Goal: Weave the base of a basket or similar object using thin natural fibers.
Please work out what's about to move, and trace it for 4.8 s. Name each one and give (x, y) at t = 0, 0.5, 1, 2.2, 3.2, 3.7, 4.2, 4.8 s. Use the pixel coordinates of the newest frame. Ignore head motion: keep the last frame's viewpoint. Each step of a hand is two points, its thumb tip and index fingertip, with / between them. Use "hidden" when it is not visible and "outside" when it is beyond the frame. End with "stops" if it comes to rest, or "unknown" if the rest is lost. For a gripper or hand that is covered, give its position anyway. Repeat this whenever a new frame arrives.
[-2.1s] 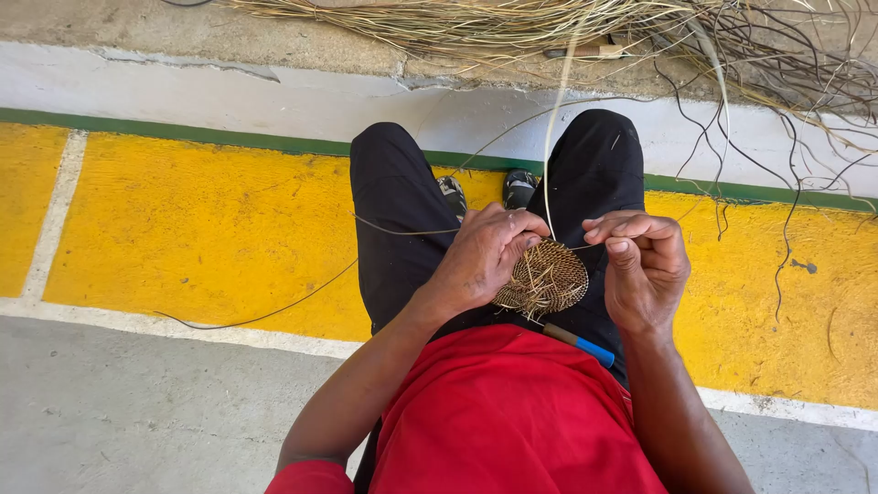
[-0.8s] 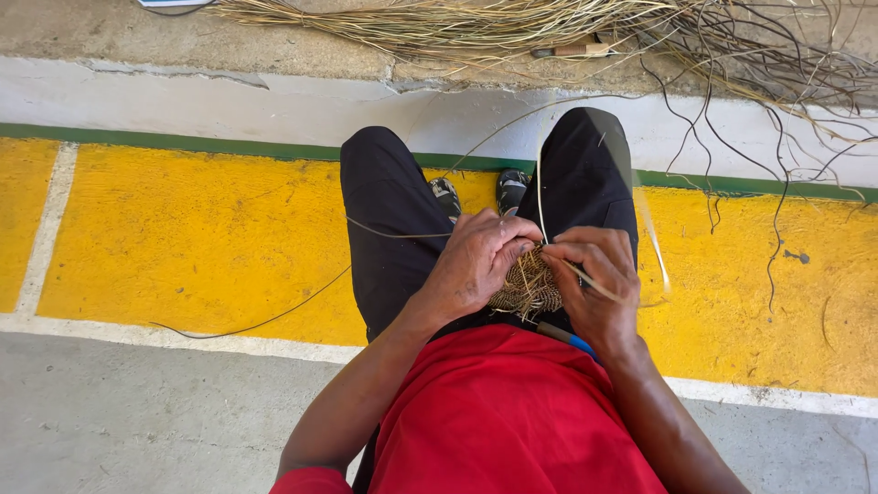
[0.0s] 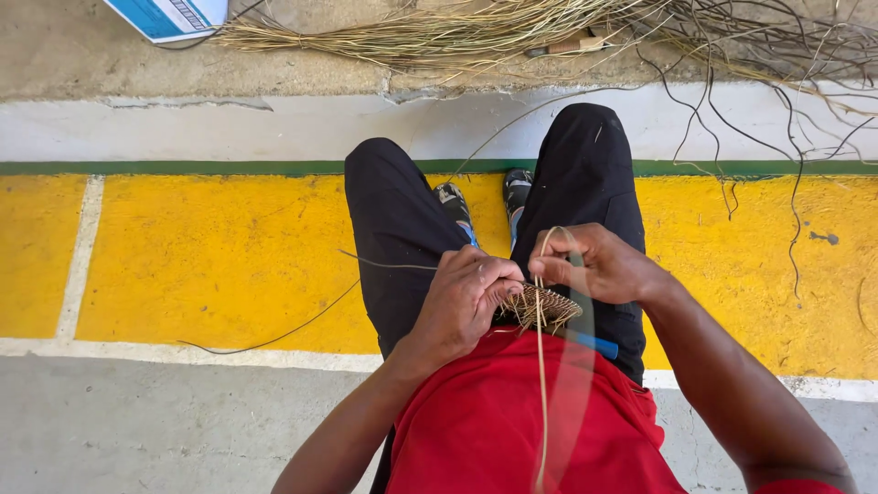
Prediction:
round woven basket base: (535, 305) (533, 291) (535, 294) (542, 291) (540, 277) (535, 283) stops
long pale fiber strand: (545, 439) (388, 380) (521, 444) (584, 284) (595, 216) (608, 159) (651, 261) (577, 121)
left hand: (520, 286)/(519, 281) (525, 267)/(525, 257) (534, 272)/(564, 265) (542, 268)/(569, 260) (543, 233)/(553, 233) (542, 243)/(545, 243) (537, 224)/(545, 236) (532, 240)/(546, 235)
right hand: (536, 272)/(537, 274) (556, 251)/(589, 276) (564, 254)/(559, 248) (568, 241)/(562, 219) outside (597, 232)/(595, 217) (685, 295)/(650, 270) (561, 250)/(570, 244)

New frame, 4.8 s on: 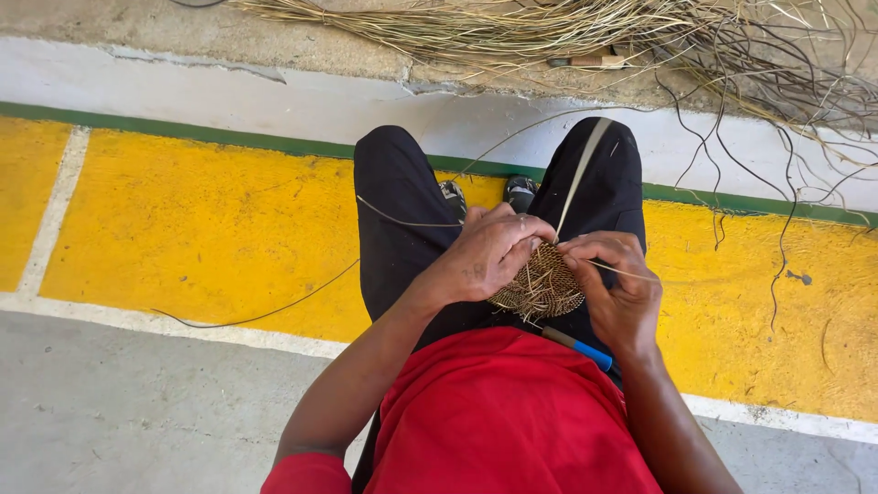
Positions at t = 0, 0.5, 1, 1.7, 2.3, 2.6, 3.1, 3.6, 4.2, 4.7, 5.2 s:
round woven basket base: (536, 281) (533, 283) (540, 305) (540, 318) (506, 304) (505, 298) (538, 304) (544, 300) (550, 299) (550, 299) (538, 293)
long pale fiber strand: (597, 134) (712, 227) (616, 430) (578, 251) (574, 379) (574, 374) (613, 274) (605, 267) (615, 191) (690, 256) (613, 231)
left hand: (538, 246)/(552, 243) (542, 250)/(560, 236) (531, 286)/(560, 272) (518, 305)/(563, 294) (521, 334)/(502, 319) (519, 327)/(502, 312) (535, 288)/(550, 277) (537, 280)/(572, 263) (549, 282)/(578, 276) (555, 276)/(578, 274) (549, 257)/(555, 258)
right hand: (567, 258)/(576, 253) (559, 260)/(561, 252) (578, 266)/(573, 251) (735, 99)/(735, 107) (540, 341)/(552, 327) (544, 335)/(554, 318) (563, 269)/(555, 261) (581, 278)/(574, 294) (678, 116)/(661, 121) (625, 187)/(605, 194) (862, 132)/(832, 151)

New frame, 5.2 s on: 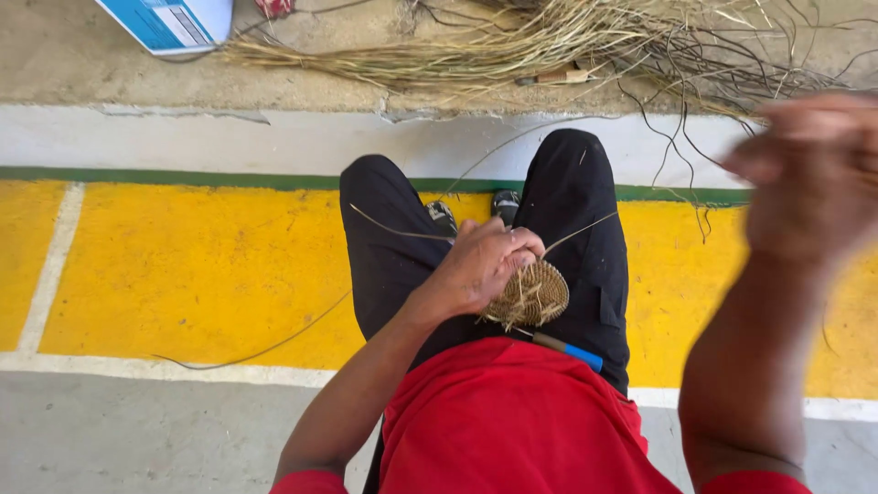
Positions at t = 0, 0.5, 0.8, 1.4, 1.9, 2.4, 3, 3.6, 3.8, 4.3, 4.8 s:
long pale fiber strand: (590, 225) (545, 173) (572, 270) (622, 327) (705, 74) (767, 225) (574, 433) (512, 474) (525, 480) (511, 474) (650, 274)
left hand: (532, 256)/(539, 257) (545, 255)/(542, 252) (543, 243)/(543, 254) (522, 228)/(535, 244) (527, 255)/(542, 250) (529, 258)/(547, 247) (519, 265)/(542, 255) (526, 278)/(548, 275) (523, 282)/(551, 273) (524, 277)/(548, 275) (528, 251)/(547, 245)
right hand: (806, 109)/(783, 129) (572, 260)/(562, 256) (610, 287)/(584, 287) (591, 257)/(605, 247) (586, 253)/(601, 245) (546, 262)/(560, 250) (551, 272)/(552, 257) (650, 127)/(647, 135) (561, 263)/(553, 254) (545, 270)/(540, 262) (556, 229)/(544, 232)

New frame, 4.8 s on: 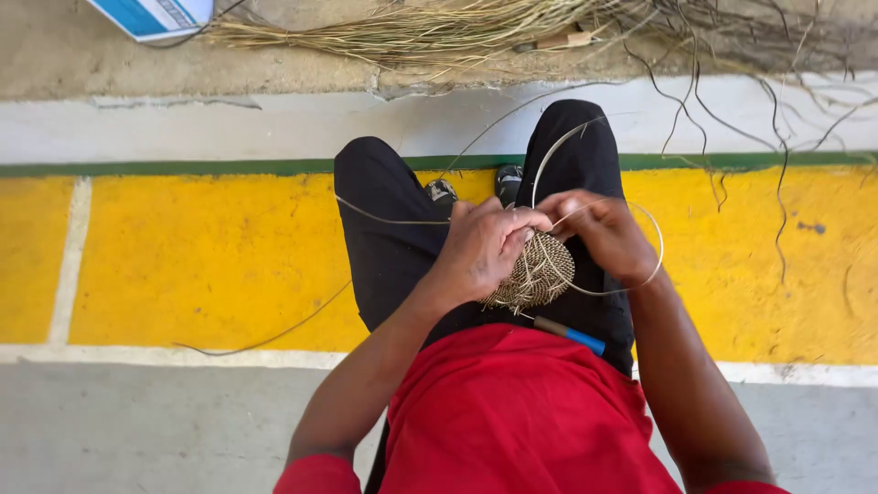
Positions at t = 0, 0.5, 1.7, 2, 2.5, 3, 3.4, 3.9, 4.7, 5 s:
round woven basket base: (528, 270) (540, 274) (531, 263) (523, 264) (522, 271) (523, 267) (526, 269) (527, 273) (532, 297) (540, 297)
long pale fiber strand: (658, 254) (550, 145) (669, 120) (556, 237) (541, 245) (556, 81) (605, 28) (667, 128) (624, 407) (525, 444)
left hand: (528, 235)/(548, 228) (530, 247)/(552, 240) (520, 218)/(529, 217) (532, 222)/(526, 223) (528, 218)/(515, 236) (519, 232)/(523, 223) (529, 243)/(532, 225) (524, 244)/(533, 224) (498, 293)/(534, 273) (498, 297)/(542, 280)
right hand: (560, 210)/(547, 214) (597, 70)/(592, 66) outside (564, 245)/(557, 220) (555, 259)/(536, 260) (586, 240)/(582, 236) (548, 244)/(552, 233) (535, 248)/(540, 239) (532, 283)/(524, 279) (556, 220)/(553, 217)

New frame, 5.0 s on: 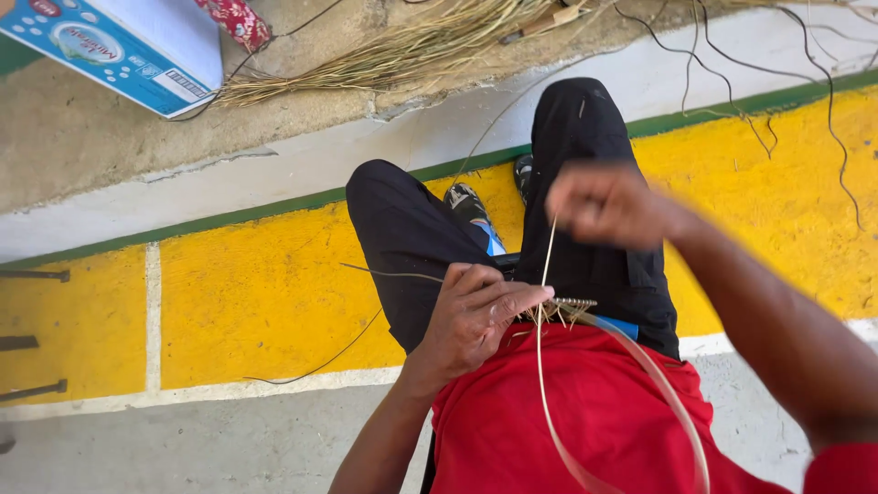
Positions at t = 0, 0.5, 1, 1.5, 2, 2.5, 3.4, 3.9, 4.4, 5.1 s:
round woven basket base: (549, 305) (550, 288) (549, 291) (552, 286) (553, 283) (531, 288) (538, 292) (525, 289) (518, 290) (518, 291)
long pale fiber strand: (562, 453) (614, 295) (623, 211) (537, 178) (561, 211) (520, 173) (549, 30) (557, 149) (523, 187) (553, 161)
left hand: (508, 310)/(546, 289) (523, 266)/(543, 248) (524, 269)/(543, 257) (528, 266)/(546, 255) (531, 258)/(548, 249) (511, 251)/(533, 245) (525, 258)/(542, 251) (516, 232)/(518, 221) (523, 234)/(518, 229) (492, 240)/(514, 238)
right hand: (562, 217)/(558, 213) (555, 240)/(551, 234) (569, 239)/(563, 253) (537, 94)/(553, 122) (532, 174)/(529, 187) (518, 143)/(511, 157) (508, 118)/(531, 157) (600, 227)/(589, 195) (573, 263)/(559, 268) (557, 250)/(565, 240)

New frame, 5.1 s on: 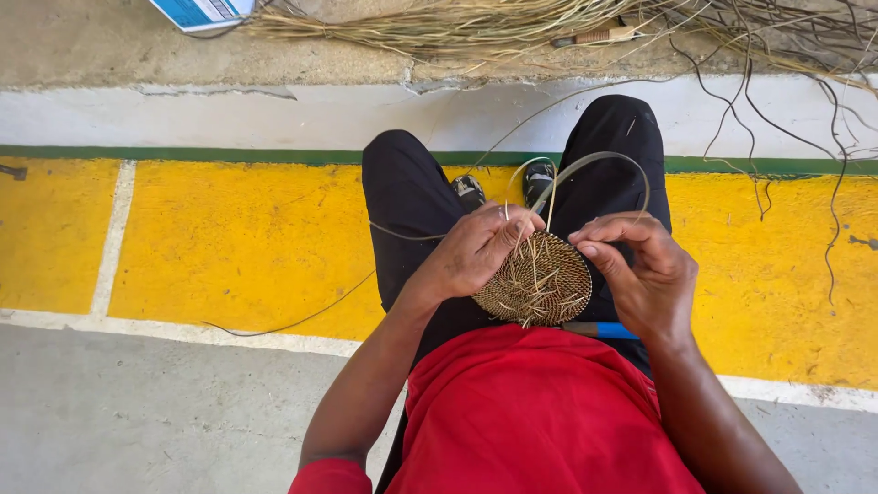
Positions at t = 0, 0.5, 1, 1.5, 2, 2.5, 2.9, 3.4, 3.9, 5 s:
round woven basket base: (535, 279) (531, 282) (531, 286) (525, 280) (545, 295) (561, 328) (556, 313) (542, 293) (513, 268) (515, 269)
long pale fiber strand: (604, 155) (557, 276) (553, 290) (544, 347) (514, 398) (510, 471) (501, 445) (541, 201) (622, 343) (595, 258)
left hand: (524, 222)/(539, 227) (524, 227)/(543, 226) (530, 245)/(548, 221) (365, 170)/(401, 170) (537, 278)/(542, 250) (556, 310)/(552, 307) (544, 298)/(542, 288) (522, 270)/(516, 264) (487, 282)/(473, 242) (505, 290)/(480, 270)
right hand: (584, 245)/(596, 237) (565, 247)/(574, 239) (554, 265)/(566, 255) (563, 276)/(574, 248) (571, 258)/(555, 258) (595, 210)/(587, 208) (558, 295)/(550, 295) (620, 226)/(615, 217) (566, 284)/(567, 270) (556, 299)/(555, 283)

